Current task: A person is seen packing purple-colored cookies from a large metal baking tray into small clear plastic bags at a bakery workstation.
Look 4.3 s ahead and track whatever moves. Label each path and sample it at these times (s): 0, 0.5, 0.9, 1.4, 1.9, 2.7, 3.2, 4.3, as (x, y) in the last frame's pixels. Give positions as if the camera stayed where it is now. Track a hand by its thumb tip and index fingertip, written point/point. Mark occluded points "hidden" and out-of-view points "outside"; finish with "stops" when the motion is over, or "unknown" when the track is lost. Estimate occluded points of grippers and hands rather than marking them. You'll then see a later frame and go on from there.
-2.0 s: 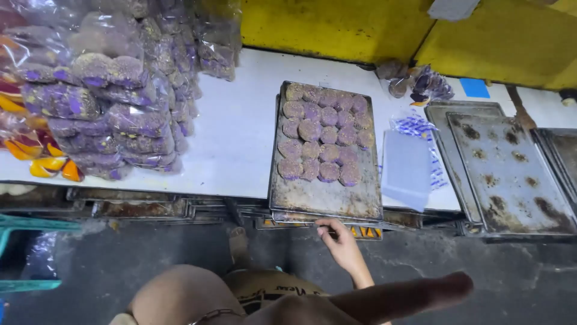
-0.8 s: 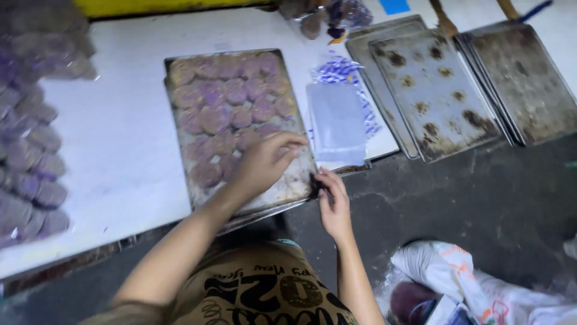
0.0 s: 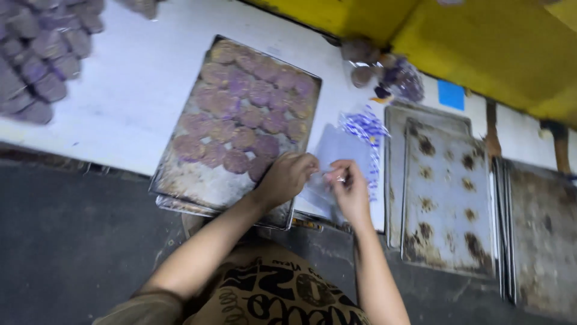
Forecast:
clear plastic bag: (323, 191) (170, 204) (133, 202) (144, 217) (221, 192) (160, 203) (167, 185) (178, 172)
stack of purple cookies: (256, 167) (256, 167) (256, 167) (265, 165) (237, 157) (178, 166) (175, 172) (171, 171)
left hand: (316, 172)/(318, 163) (129, 208)/(143, 202) (101, 183)/(121, 182) (125, 189)/(142, 193) (201, 181)/(210, 178) (135, 198)/(155, 194) (161, 167)/(189, 152) (151, 175)/(179, 157)
right hand: (327, 174)/(328, 173) (170, 180)/(186, 162) (181, 159)/(193, 135) (256, 170)/(267, 159) (236, 172)/(234, 159) (175, 181)/(188, 150) (183, 182)/(170, 172) (241, 167)/(241, 138)

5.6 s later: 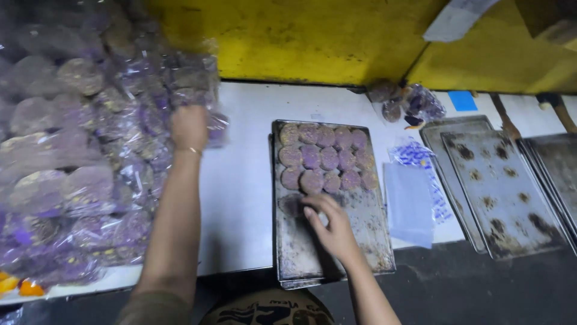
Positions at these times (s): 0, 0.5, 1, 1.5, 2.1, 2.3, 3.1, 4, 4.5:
clear plastic bag: (209, 128) (190, 125) stops
clear plastic bag: hidden hidden (410, 217) (345, 247) (270, 257) (272, 251) (289, 275) (308, 269) (305, 263)
stack of purple cookies: (213, 129) (197, 129) stops
stack of purple cookies: hidden hidden hidden hidden (333, 218) (324, 206) (318, 200) (338, 227) (374, 209)
left hand: (195, 119)/(199, 122) (374, 186)/(376, 175) (402, 201)/(408, 200) (315, 276)/(318, 280) (231, 249)/(241, 245) (238, 246)/(251, 244) (257, 285)/(266, 278) (288, 268)/(295, 250) (286, 251)/(298, 241)
right hand: (305, 211)/(300, 200) (367, 258)/(361, 258) (423, 203)/(421, 197) (321, 223)/(323, 233) (321, 232)/(332, 211) (307, 223)/(321, 197) (326, 213)/(317, 197) (336, 235)/(349, 211) (357, 221)/(383, 196)

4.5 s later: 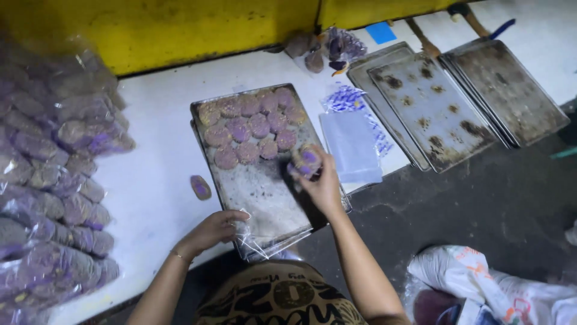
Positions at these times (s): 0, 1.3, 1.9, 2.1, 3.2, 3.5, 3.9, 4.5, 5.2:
clear plastic bag: (260, 237) (261, 238) (272, 232) (288, 231) (237, 202) (235, 203) (207, 190) (109, 151) (108, 162)
stack of purple cookies: (306, 162) (293, 165) (268, 213) (282, 218) (238, 205) (235, 207) (206, 194) (113, 152) (117, 160)
pair of purple cookies: (236, 154) (236, 154) (236, 154) (236, 154) (228, 144) (225, 182) (195, 192) hidden hidden
left hand: (236, 232)/(248, 218) (236, 226)/(245, 222) (254, 225)/(264, 202) (274, 222)/(281, 195) (231, 215)/(233, 183) (221, 203)/(216, 171) (176, 188)/(189, 177) (95, 151)/(95, 149) (357, 150)/(354, 152)
right hand: (294, 180)/(310, 147) (275, 177)/(300, 151) (280, 224)/(259, 207) (288, 217)/(281, 217) (244, 158)/(217, 140) (235, 196)/(224, 166) (211, 189)/(219, 185) (266, 210)/(259, 207) (367, 158)/(364, 142)

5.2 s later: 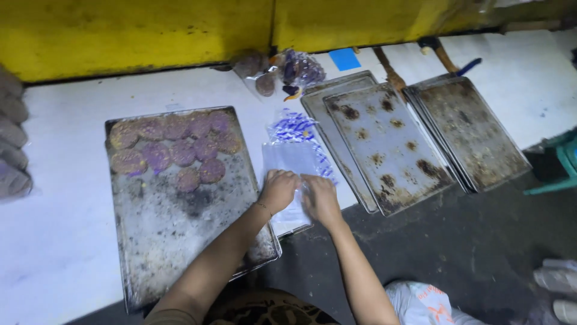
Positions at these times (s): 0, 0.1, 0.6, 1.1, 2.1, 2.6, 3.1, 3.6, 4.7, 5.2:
clear plastic bag: (293, 197) (288, 191) (208, 230) (143, 267) (175, 271) (168, 272) (150, 261) (144, 246) (119, 234) (47, 252)
stack of purple cookies: (212, 171) (212, 171) (212, 171) (212, 171) (207, 140) (173, 200) (163, 231) (154, 247) (130, 234) (66, 252)
pair of purple cookies: (126, 149) (126, 149) (126, 149) (126, 149) (126, 149) (126, 149) (126, 149) (126, 149) (112, 230) (31, 249)
left hand: (299, 185)/(297, 186) (289, 182)/(288, 181) (168, 267)/(189, 259) (85, 268)/(111, 256) (135, 280)/(158, 261) (129, 271)/(144, 251) (137, 250)/(151, 221) (117, 237)/(118, 219) (96, 232)/(112, 195) (22, 215)/(48, 212)
right hand: (305, 197)/(301, 179) (297, 183)/(293, 177) (188, 199)/(182, 203) (155, 208)/(168, 191) (204, 153)/(210, 128) (167, 217)/(167, 186) (179, 246)/(162, 246) (132, 246)/(136, 244) (131, 237)/(107, 228) (60, 234)/(60, 210)

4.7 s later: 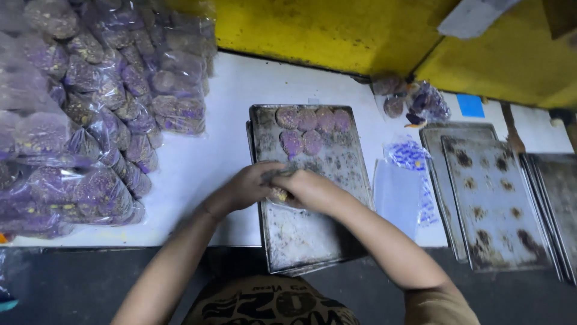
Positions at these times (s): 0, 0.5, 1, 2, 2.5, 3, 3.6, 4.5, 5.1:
clear plastic bag: (283, 198) (237, 192) (228, 194) (224, 195) (225, 196) (218, 193) (215, 167) (180, 138) (180, 138)
stack of purple cookies: (283, 200) (235, 198) (225, 198) (225, 200) (226, 200) (217, 196) (218, 168) (190, 138) (190, 138)
pair of purple cookies: (279, 192) (235, 185) (256, 179) (290, 170) (284, 181) hidden hidden hidden hidden
left hand: (274, 190)/(290, 165) (232, 157)/(246, 162) (211, 180)/(226, 164) (203, 199)/(219, 174) (201, 199)/(218, 177) (203, 182)/(214, 161) (206, 163)/(213, 163) (289, 178)/(279, 159) (403, 207)/(397, 200)
right hand: (288, 203)/(272, 189) (256, 182)/(260, 164) (238, 186)/(239, 175) (293, 183)/(293, 175) (281, 195)/(281, 169) (227, 188)/(218, 175) (278, 191)/(271, 180) (370, 209)/(369, 206) (412, 205)/(413, 196)

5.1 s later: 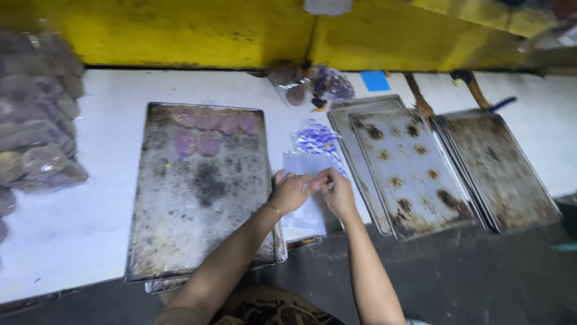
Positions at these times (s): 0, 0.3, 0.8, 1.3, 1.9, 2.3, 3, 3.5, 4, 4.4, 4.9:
clear plastic bag: (308, 197) (269, 213) (134, 270) (161, 256) (173, 250) (161, 251) (148, 237) (143, 202) (135, 199) (143, 205) (79, 242)
stack of purple cookies: (208, 144) (208, 144) (209, 142) (210, 139) (236, 103) (197, 129) (163, 217) (159, 205) (152, 202) (134, 217) (109, 238)
pair of purple cookies: (197, 118) (197, 118) (197, 118) (197, 118) (197, 118) (197, 118) (197, 118) (197, 118) (163, 96) (168, 174) hidden
left hand: (314, 190)/(310, 183) (261, 225)/(269, 206) (101, 258)/(119, 242) (118, 249)/(135, 244) (131, 252)/(154, 242) (133, 252)/(152, 236) (140, 218)/(159, 194) (133, 210)/(140, 178) (118, 199)/(130, 166) (129, 203)/(140, 169) (57, 231)/(74, 221)
right hand: (318, 185)/(317, 175) (258, 157)/(254, 160) (175, 135)/(195, 119) (192, 145)/(205, 132) (223, 117)/(233, 94) (191, 140)/(184, 112) (163, 218)/(146, 215) (141, 167)/(136, 170) (151, 110)/(147, 70) (154, 206)/(154, 207) (78, 235)/(96, 234)

